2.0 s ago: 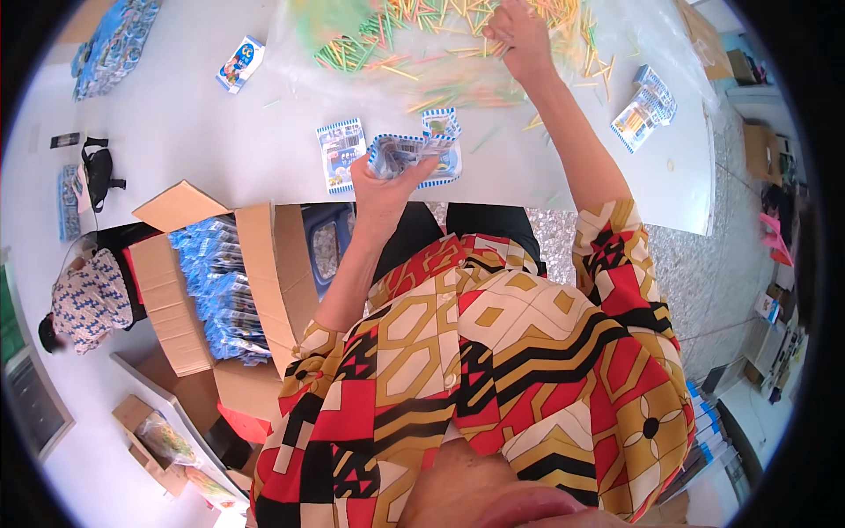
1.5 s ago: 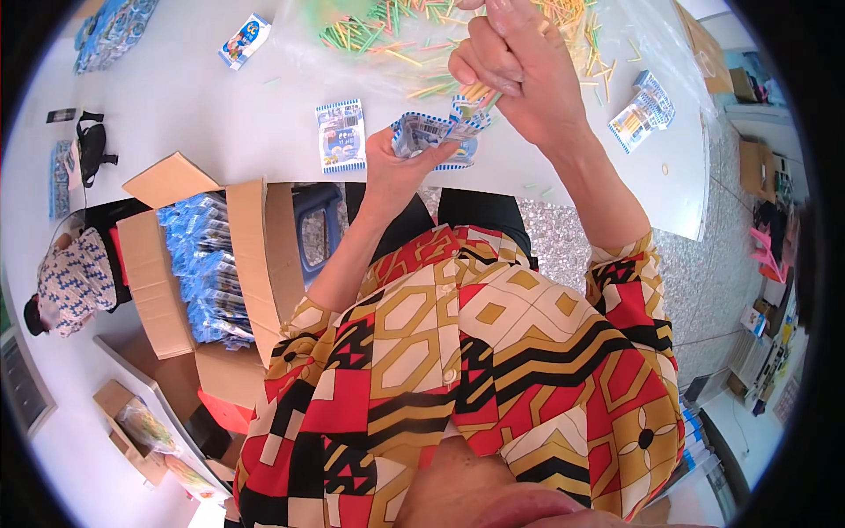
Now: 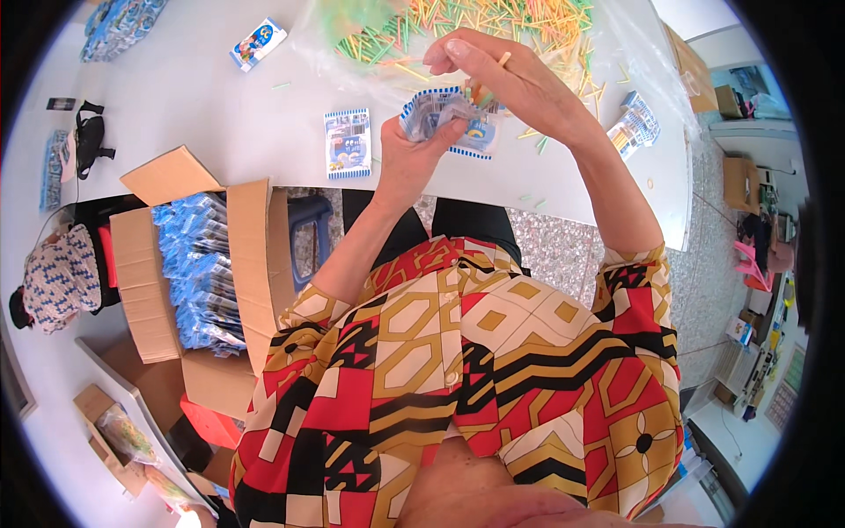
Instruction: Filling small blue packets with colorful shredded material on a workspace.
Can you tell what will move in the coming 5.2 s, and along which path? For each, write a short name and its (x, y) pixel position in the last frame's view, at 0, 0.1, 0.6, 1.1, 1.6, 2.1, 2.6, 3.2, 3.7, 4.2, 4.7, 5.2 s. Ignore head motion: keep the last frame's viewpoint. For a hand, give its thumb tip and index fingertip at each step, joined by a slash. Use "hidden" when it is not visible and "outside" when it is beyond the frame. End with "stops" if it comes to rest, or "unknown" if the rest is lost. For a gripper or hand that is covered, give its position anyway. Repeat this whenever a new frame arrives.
stack of empty blue packets: (428, 114) (424, 112) (409, 107) (450, 102) (462, 117) (464, 119) (408, 122) (423, 120) (418, 121) (437, 125) (444, 126) (419, 119)
small blue striped packet: (471, 110) (470, 107) (464, 102) (562, 94) (614, 132) (629, 150) stops
small blue striped packet: hidden hidden hidden hidden hidden hidden (448, 120) (464, 119) (470, 119) (484, 125) (473, 114) (464, 104)
bunch of colorful candy sticks: (483, 87) (480, 86) (467, 75) (561, 104) (612, 136) (624, 150) stops
left hand: (462, 123)/(459, 107) (459, 124)/(453, 103) (443, 115)/(441, 98) (474, 103)/(481, 96) (475, 114)/(484, 115) (476, 124)/(480, 120) (444, 132)/(448, 114) (457, 138)/(452, 120) (459, 139)/(450, 120) (474, 147)/(464, 122) (477, 144)/(470, 125) (464, 131)/(450, 108)
right hand: (457, 50)/(431, 62) (450, 57)/(426, 60) (493, 94)/(477, 71) (602, 95)/(597, 90) (639, 133)/(639, 127) (502, 122)/(504, 115) (469, 112)/(462, 104) (475, 115)/(473, 109) (500, 123)/(499, 94) (500, 129)/(500, 116) (504, 138)/(508, 127) (569, 26)/(562, 26)

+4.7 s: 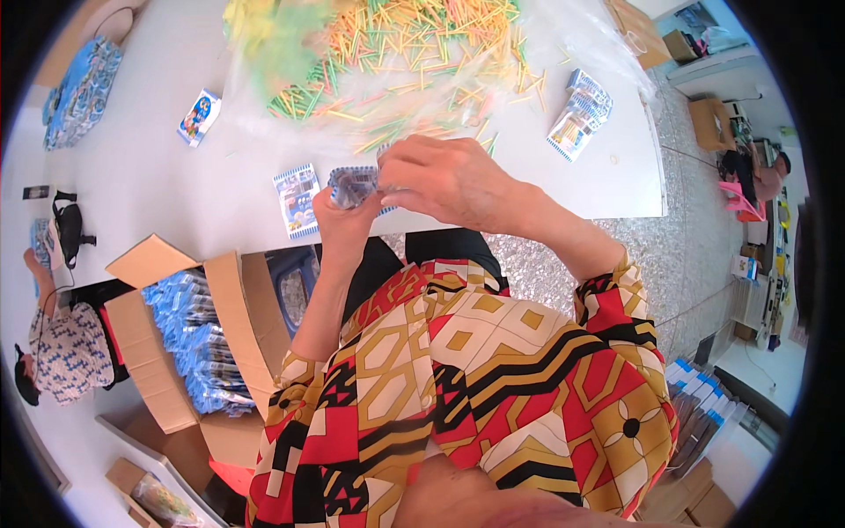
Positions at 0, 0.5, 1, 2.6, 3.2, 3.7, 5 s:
stack of empty blue packets: (353, 186) (329, 187) (294, 189) (311, 186) (324, 190) (327, 192) (313, 189)
small blue striped packet: (373, 169) (365, 160) (326, 160) (347, 159) (359, 162) (362, 165) (346, 162)
bunch of pink and orange candy sticks: hidden hidden hidden hidden (475, 14) (456, 29) (382, 55)
left hand: (386, 194)/(376, 178) (370, 186)/(355, 166) (332, 183)/(314, 165) (355, 182)/(334, 162) (366, 188)/(347, 168) (368, 193)/(352, 174) (348, 189)/(337, 171)
right hand: (393, 192)/(393, 181) (455, 37)/(450, 38) (433, 9)/(455, 3) outside (475, 1)/(468, 2) (450, 21)/(438, 16) (364, 51)/(359, 58)

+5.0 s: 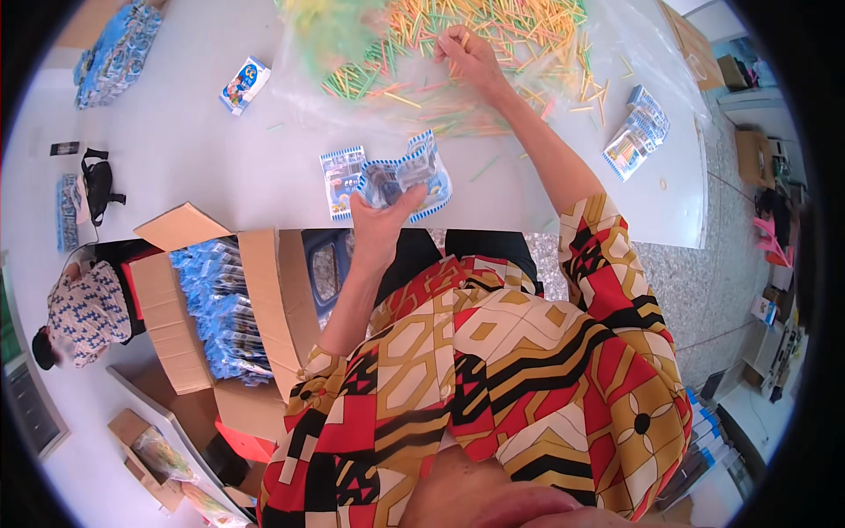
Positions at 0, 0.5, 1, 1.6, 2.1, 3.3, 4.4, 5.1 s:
stack of empty blue packets: (380, 183) (372, 180) (377, 184) (408, 201) (402, 202) (390, 207) (456, 194) (429, 196)
small blue striped packet: (420, 160) (412, 152) (411, 162) (444, 199) (437, 208) (433, 207) (609, 163) (597, 182)
bunch of pink and orange candy sticks: (459, 46) (446, 42) (442, 44) (461, 219) (432, 236) (424, 207) (610, 167) (595, 182)
left hand: (420, 190)/(408, 168) (414, 186)/(400, 163) (411, 186)/(404, 169) (439, 209)/(432, 194) (439, 216)/(431, 197) (427, 217)/(424, 198) (475, 190)/(478, 181) (447, 204)/(446, 191)
right hand: (441, 39)/(434, 45) (420, 43)/(423, 34) (428, 38)/(425, 36) (484, 71)/(447, 84) (466, 133)/(427, 147) (432, 163)/(401, 162) (626, 154)/(616, 151) (459, 192)/(459, 182)

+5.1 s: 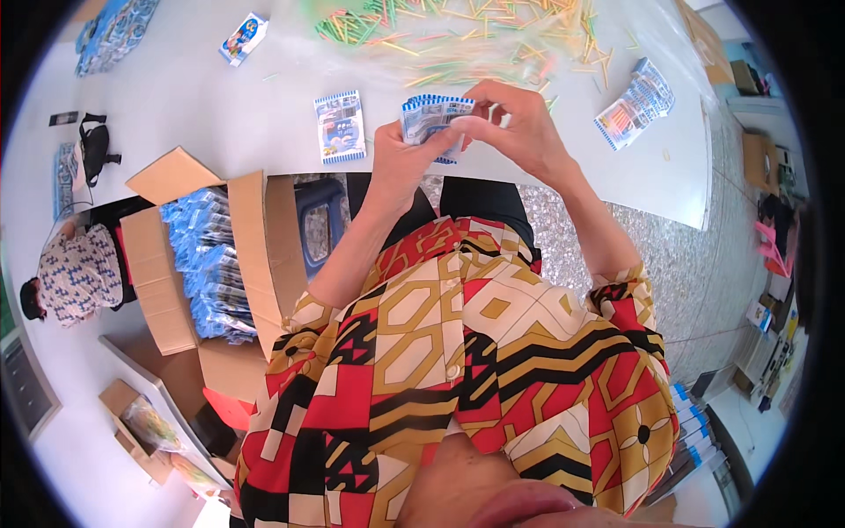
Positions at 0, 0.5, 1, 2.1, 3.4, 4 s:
stack of empty blue packets: (433, 121) (392, 126) (399, 124) (389, 138) (409, 158) (402, 145)
small blue striped packet: hidden (430, 120) (444, 125) (435, 113) (448, 132) (451, 132)
left hand: (453, 131)/(453, 120) (430, 139)/(430, 118) (444, 144)/(436, 120) (426, 142)/(421, 139) (435, 157)/(427, 149) (445, 150)/(432, 148)
right hand: (468, 119)/(468, 109) (449, 119)/(450, 113) (452, 121)/(454, 120) (459, 122)/(451, 83) (474, 128)/(459, 104) (484, 142)/(476, 134)

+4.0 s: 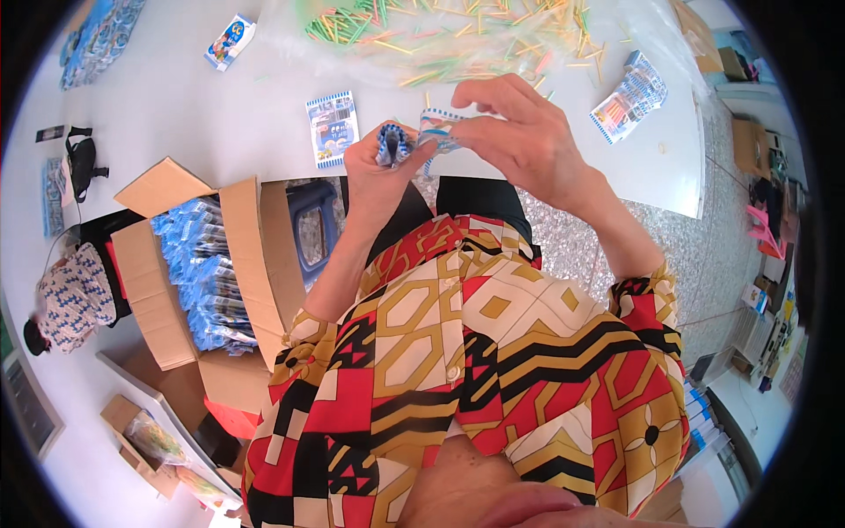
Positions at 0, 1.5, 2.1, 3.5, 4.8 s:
stack of empty blue packets: (391, 145) (346, 122) (316, 130) (320, 130) (380, 157)
small blue striped packet: (440, 129) (398, 97) (361, 107) (365, 103) (422, 135)
left hand: (434, 149)/(421, 147) (398, 112)/(374, 105) (360, 122)/(342, 127) (363, 122)/(346, 129) (428, 156)/(412, 138)
right hand: (473, 138)/(464, 130) outside outside outside outside

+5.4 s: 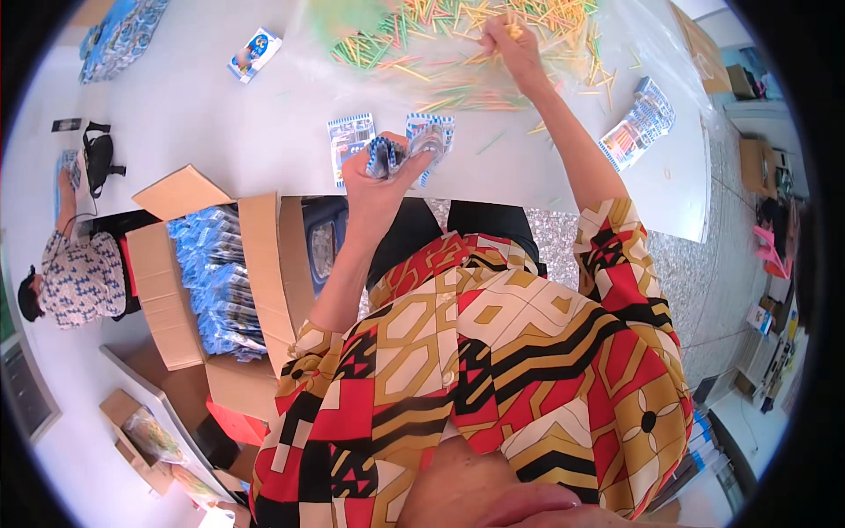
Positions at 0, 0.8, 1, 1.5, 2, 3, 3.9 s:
stack of empty blue packets: (383, 158) (441, 140) (444, 148) (448, 152) (449, 158) (449, 163) (441, 165)
small blue striped packet: (429, 137) (492, 125) (494, 131) (490, 135) (492, 147) (486, 149) (480, 146)
bunch of yellow candy sticks: (511, 29) (538, 84) (537, 85) (539, 84) (526, 99) (546, 123) (504, 109)
left hand: (424, 154)/(411, 160) (475, 149)/(468, 126) (479, 156)/(470, 143) (480, 162)/(468, 157) (475, 167)/(466, 160) (482, 173)/(475, 165) (468, 172)/(458, 172)
right hand: (487, 22)/(481, 33) (521, 47)/(498, 84) (517, 49)/(496, 86) (521, 35)/(500, 68) (507, 56)/(489, 89) (524, 143)/(499, 131) (492, 81)/(463, 101)

